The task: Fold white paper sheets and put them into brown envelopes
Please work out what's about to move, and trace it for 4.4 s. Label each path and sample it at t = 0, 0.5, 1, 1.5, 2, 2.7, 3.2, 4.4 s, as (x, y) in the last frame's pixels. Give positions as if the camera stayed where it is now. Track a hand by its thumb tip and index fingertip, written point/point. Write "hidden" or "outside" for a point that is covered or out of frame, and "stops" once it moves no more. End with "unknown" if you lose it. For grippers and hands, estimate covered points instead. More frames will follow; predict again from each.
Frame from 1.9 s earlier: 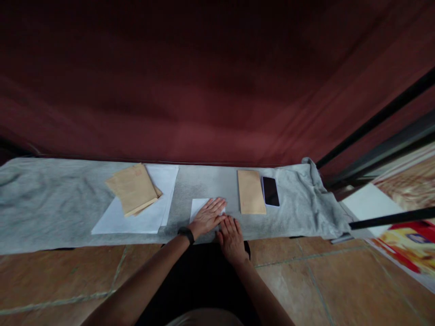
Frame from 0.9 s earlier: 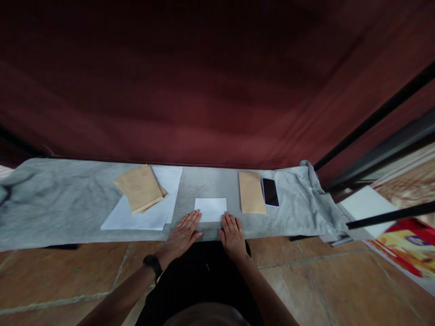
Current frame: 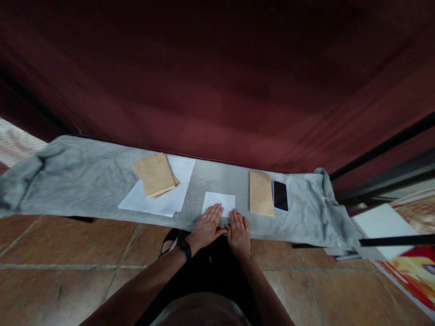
left hand: (226, 232)/(224, 209) (217, 229)/(213, 207) (216, 227)/(213, 207) (223, 218)/(221, 203) (217, 207)/(216, 194) (217, 206)/(216, 195) (218, 206)/(213, 194) (209, 201)/(208, 194)
right hand: (229, 227)/(230, 213) (229, 227)/(230, 213) (217, 217)/(218, 205) (224, 216)/(229, 203) (223, 214)/(229, 202) (221, 205)/(226, 193) (227, 206)/(233, 196) (232, 219)/(235, 207)

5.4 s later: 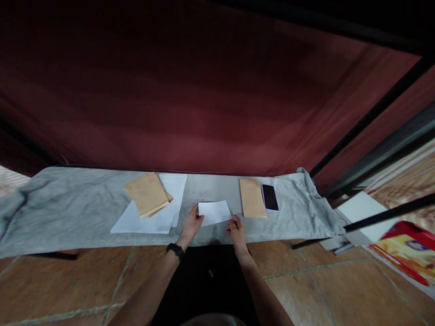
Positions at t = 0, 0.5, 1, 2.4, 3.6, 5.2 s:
left hand: (203, 217)/(201, 205) (213, 226)/(212, 215) (211, 234)/(211, 219) (215, 223)/(209, 208) (205, 217)/(203, 206) unknown
right hand: (231, 220)/(230, 215) (220, 231)/(220, 218) (215, 230)/(217, 217) (219, 222)/(220, 210) (219, 216)/(222, 203) (218, 215)/(220, 204)

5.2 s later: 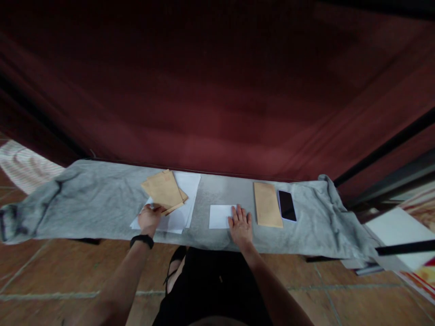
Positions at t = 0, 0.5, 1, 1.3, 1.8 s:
brown envelope: hidden hidden (158, 222) (190, 232) (203, 249)
right hand: (231, 219)/(234, 208) (231, 219)/(234, 208) (233, 222)/(232, 211) (218, 243)/(221, 229) (228, 257)/(222, 252)

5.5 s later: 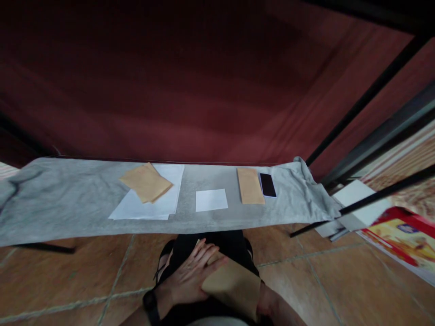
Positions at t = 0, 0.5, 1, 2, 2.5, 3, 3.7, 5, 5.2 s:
folded white paper: (211, 200) (211, 200) (211, 200) (212, 198) (213, 219) (218, 225) (217, 229) hidden hidden
brown envelope: (226, 281) (225, 281) (210, 263) (166, 235) (169, 239) (180, 240) (194, 240) (199, 210) (201, 206)
left hand: (205, 291)/(225, 261) (212, 307)/(234, 268) (204, 277)/(216, 245) (172, 242)/(161, 220) (175, 245)/(164, 221) (183, 249)/(176, 224) (196, 252)/(186, 225) (185, 235)/(168, 222) (193, 226)/(195, 225)
right hand: (217, 270)/(217, 260) (203, 278)/(211, 247) (244, 263)/(242, 253) (224, 202)/(223, 202) (231, 218)/(225, 220) (231, 223)/(236, 234) (224, 230)/(219, 229) (227, 217)/(225, 215) (224, 217)/(222, 216)

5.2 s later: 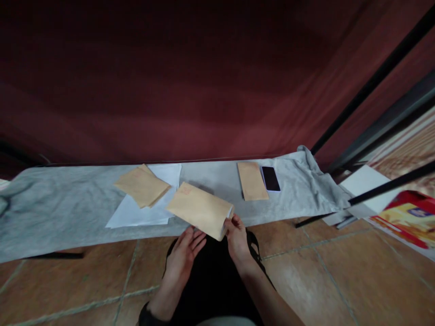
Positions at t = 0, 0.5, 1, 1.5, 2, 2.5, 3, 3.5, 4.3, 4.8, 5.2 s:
brown envelope: (200, 210) (209, 188) stops
left hand: (194, 231)/(196, 229) (204, 200)/(204, 193) (198, 198)/(197, 186) (215, 182)/(213, 173) (218, 197)/(219, 187) (211, 217)/(216, 206) (210, 217)/(215, 210) (209, 215)/(214, 210) (208, 214)/(211, 210) (207, 215)/(211, 213) (205, 216)/(209, 215)
right hand: (225, 220)/(224, 218) (226, 209)/(226, 205) (222, 213)/(215, 207) (221, 213)/(216, 206) (222, 213)/(216, 207) (218, 208)/(213, 200) (211, 186)/(209, 178) (210, 190)/(210, 179) (211, 202)/(208, 190) (213, 213)/(209, 202) (219, 213)/(214, 211)

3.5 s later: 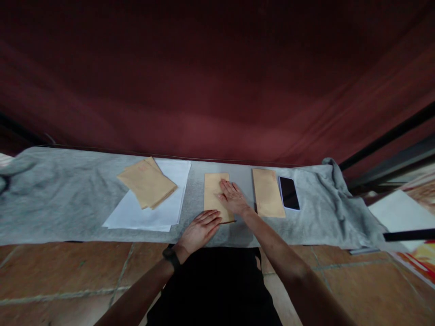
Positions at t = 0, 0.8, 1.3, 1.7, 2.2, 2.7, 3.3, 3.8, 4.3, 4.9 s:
left hand: (217, 228)/(223, 222) (217, 227)/(220, 222) (216, 228)/(219, 226) (213, 229)/(217, 228) (226, 197)/(228, 187) (228, 199)/(232, 191) (211, 229)/(214, 226) (210, 230)/(211, 229) (208, 224)/(210, 223) (201, 229)/(214, 226)
right hand: (220, 196)/(221, 184) (221, 211)/(218, 197) (222, 225)/(218, 211) (229, 227)/(223, 223) (228, 225)/(224, 224) (228, 224)/(225, 224) (229, 224)/(226, 223) (229, 227)/(226, 226) stops

